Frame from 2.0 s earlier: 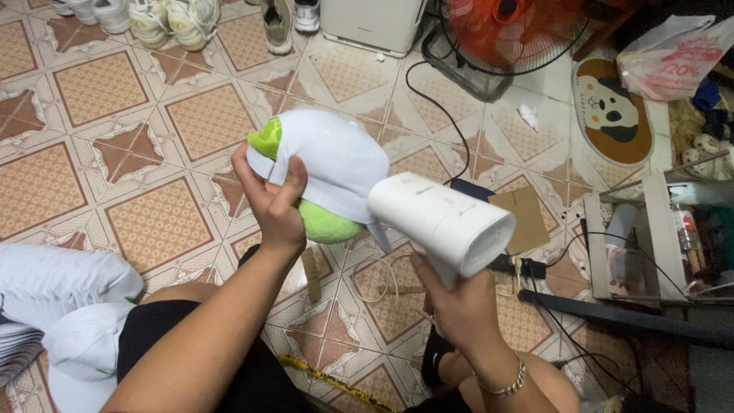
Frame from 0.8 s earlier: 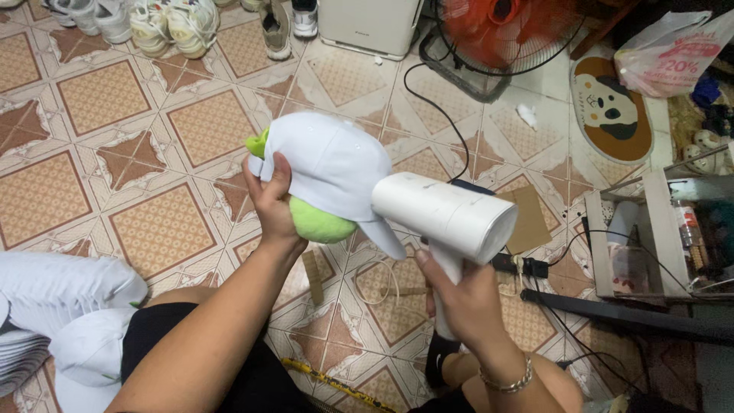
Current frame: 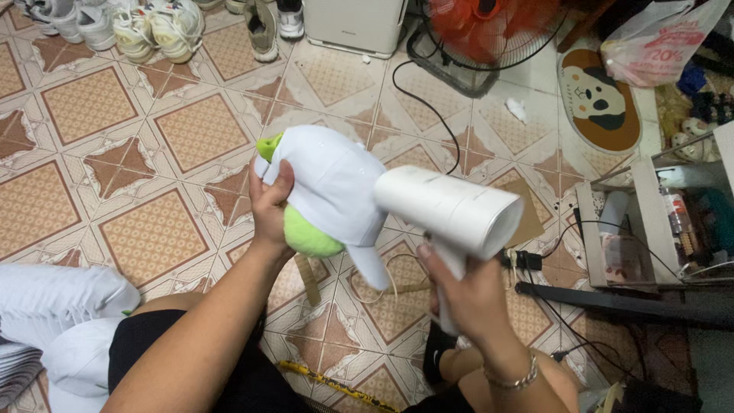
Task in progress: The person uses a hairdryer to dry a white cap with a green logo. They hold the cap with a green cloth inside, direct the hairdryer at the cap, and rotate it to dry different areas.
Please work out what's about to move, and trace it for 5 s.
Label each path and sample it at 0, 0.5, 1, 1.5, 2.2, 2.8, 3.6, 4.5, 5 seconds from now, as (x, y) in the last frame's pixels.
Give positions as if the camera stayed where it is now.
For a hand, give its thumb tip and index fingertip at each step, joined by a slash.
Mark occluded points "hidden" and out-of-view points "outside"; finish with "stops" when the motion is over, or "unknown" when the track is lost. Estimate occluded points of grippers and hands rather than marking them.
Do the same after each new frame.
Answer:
white cap with green sprout logo: (333, 187) (336, 209) (375, 221) (383, 208) (336, 182) stops
white handheld steamer-style dryer: (448, 216) (504, 190) (492, 186) (516, 192) (566, 201) (518, 203) (450, 226) (461, 220) (446, 230)
green plush toy: (309, 233) (271, 232) (305, 224) (351, 216) (416, 204) (414, 203) hidden hidden hidden
left hand: (284, 162)/(284, 144) (289, 154)/(336, 149) (346, 185)/(376, 185) (312, 190)/(364, 191) (266, 179)/(302, 163) (262, 175)/(299, 161) (265, 176)/(304, 160) (268, 179)/(306, 162) (271, 179)/(309, 163)
right hand: (419, 249)/(427, 242) (451, 216)/(462, 213) (442, 218)/(437, 212) (443, 212)/(460, 203) (518, 239)/(501, 226) (472, 252)/(467, 238) (429, 265)/(434, 257) (435, 257)/(439, 251) (425, 267)/(430, 259)

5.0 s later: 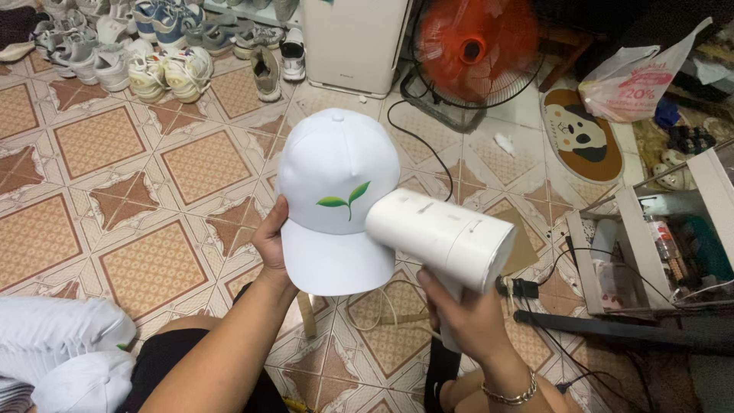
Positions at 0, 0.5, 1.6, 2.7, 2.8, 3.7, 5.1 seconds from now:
white cap with green sprout logo: (338, 197) (340, 198) (381, 245) (392, 293) (391, 291) (333, 219) (327, 203)
white handheld steamer-style dryer: (440, 242) (438, 247) (519, 217) (481, 226) (487, 227) (511, 217) (423, 256)
green plush toy: hidden hidden hidden (376, 197) (374, 197) (272, 192) (277, 217)
left hand: (280, 198)/(314, 184) (281, 199)/(314, 186) (288, 217)/(363, 218) (332, 265)/(383, 260) (333, 265)/(381, 259) (267, 189)/(304, 172) (304, 203)/(291, 186)
right hand: (422, 277)/(427, 270) (420, 286)/(423, 277) (467, 239)/(473, 234) (431, 245)/(438, 245) (433, 247)/(447, 243) (483, 245)/(475, 235) (411, 296)/(411, 274)

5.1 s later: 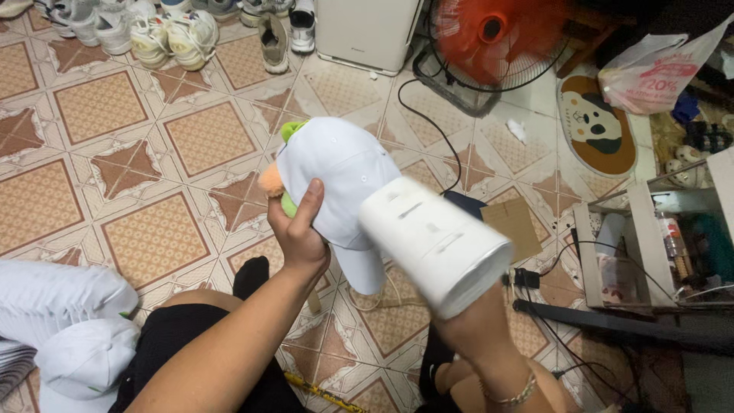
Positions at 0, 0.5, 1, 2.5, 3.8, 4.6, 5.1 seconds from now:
white cap with green sprout logo: (338, 186) (330, 172) (324, 171) (311, 163) (305, 160) (314, 165) (312, 163)
white handheld steamer-style dryer: (436, 247) (401, 265) (416, 252) (402, 255) (392, 261) (398, 261) (399, 257)
green plush toy: (286, 197) (274, 195) (268, 194) (256, 198) (248, 195) (255, 198) (256, 200)
left hand: (315, 184)/(301, 165) (306, 182)/(290, 163) (300, 180)/(283, 161) (289, 183)/(268, 162) (273, 180)/(258, 158) (282, 181)/(268, 161) (281, 183)/(265, 162)
right hand: (420, 287)/(422, 265) (404, 305)/(404, 280) (409, 290)/(405, 276) (381, 288)/(386, 274) (372, 298)/(376, 283) (376, 296)/(380, 281) (377, 293)/(380, 286)

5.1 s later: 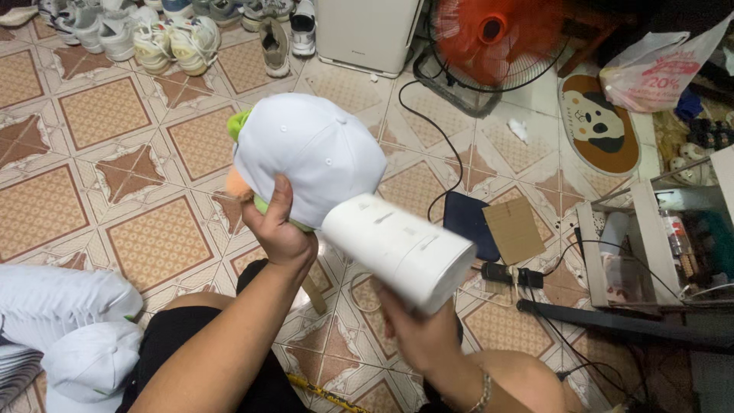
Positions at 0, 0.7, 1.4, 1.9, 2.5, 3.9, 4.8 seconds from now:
white cap with green sprout logo: (311, 158) (310, 156) (325, 175) (314, 161) (315, 158) (298, 162) (367, 205)
white handheld steamer-style dryer: (399, 251) (393, 251) (434, 229) (404, 245) (403, 243) (518, 229) (494, 193)
green plush toy: (255, 196) (254, 192) (270, 201) (260, 193) (261, 198) hidden hidden
left hand: (280, 178)/(264, 158) (281, 175)/(263, 155) (296, 186)/(278, 164) (287, 177)/(267, 159) (287, 179)/(269, 160) (224, 138)/(260, 122) (326, 176)/(355, 177)
right hand: (377, 288)/(380, 281) (373, 285)/(378, 278) (402, 265)/(404, 259) (380, 281)/(384, 267) (379, 277)/(381, 270) (477, 256)/(458, 255) (440, 223)/(454, 198)

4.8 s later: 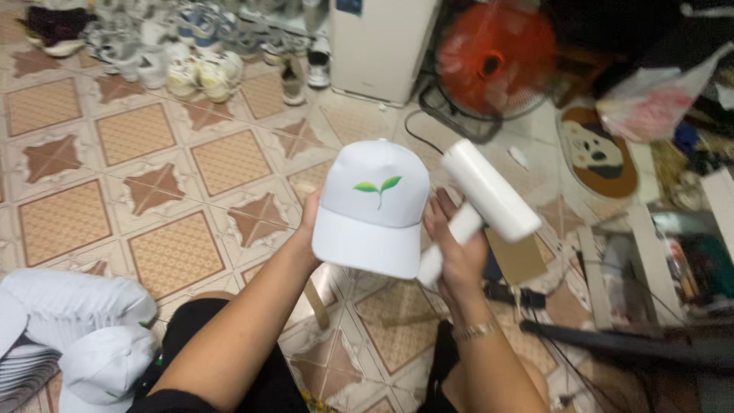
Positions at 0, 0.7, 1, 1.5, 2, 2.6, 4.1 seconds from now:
white cap with green sprout logo: (373, 206) (390, 204) (395, 206) (404, 207) (406, 194) (347, 122) outside
white handheld steamer-style dryer: (487, 194) (487, 188) (489, 189) (490, 192) (491, 189) (424, 237) hidden
green plush toy: hidden hidden hidden (352, 227) (387, 240) (356, 182) outside
left hand: (337, 182)/(363, 184) (338, 180)/(360, 184) (336, 167)/(357, 156) (339, 179)/(353, 163) (361, 217)/(350, 148) (299, 172)/(306, 136) outside
right hand: (439, 221)/(452, 200) (436, 203)/(441, 210) (441, 203)/(437, 211) (451, 203)/(437, 201) (488, 205)/(446, 200) (414, 257)/(427, 252) outside

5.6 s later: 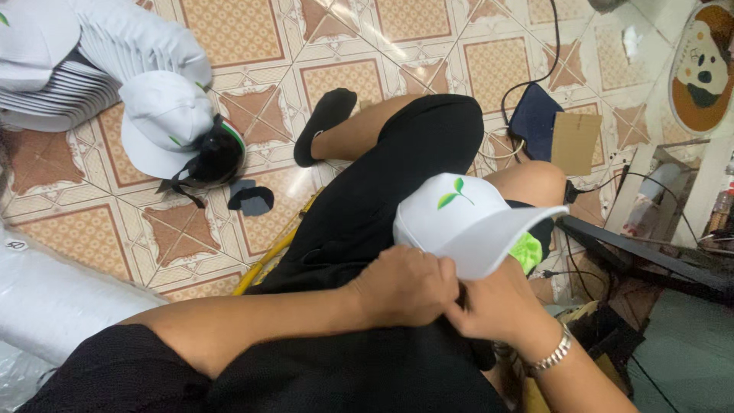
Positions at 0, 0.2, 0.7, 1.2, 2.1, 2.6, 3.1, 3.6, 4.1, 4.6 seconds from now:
white cap with green sprout logo: (461, 220) (456, 213) (451, 218) (461, 209) (487, 257) (462, 267) (576, 275) (536, 124) outside outside
green plush toy: (524, 251) (484, 252) (506, 260) (491, 266) (554, 271) (534, 297) (489, 270) (587, 197) (464, 6) (420, 41)
left hand: (451, 282)/(426, 282) (440, 266)/(413, 265) (436, 283)/(413, 277) (438, 268)/(421, 251) (432, 301)/(479, 275) (437, 288)/(412, 189) (547, 312)/(599, 152) (543, 129)/(502, 63) outside outside
right hand: (441, 299)/(441, 267) (455, 272)/(451, 255) (434, 239)/(443, 237) (556, 265)/(581, 250) (508, 290)/(530, 275) (490, 289)/(521, 271) (514, 269)/(555, 244) (575, 172)/outside (449, 155)/(457, 145) (440, 158)/(446, 158)

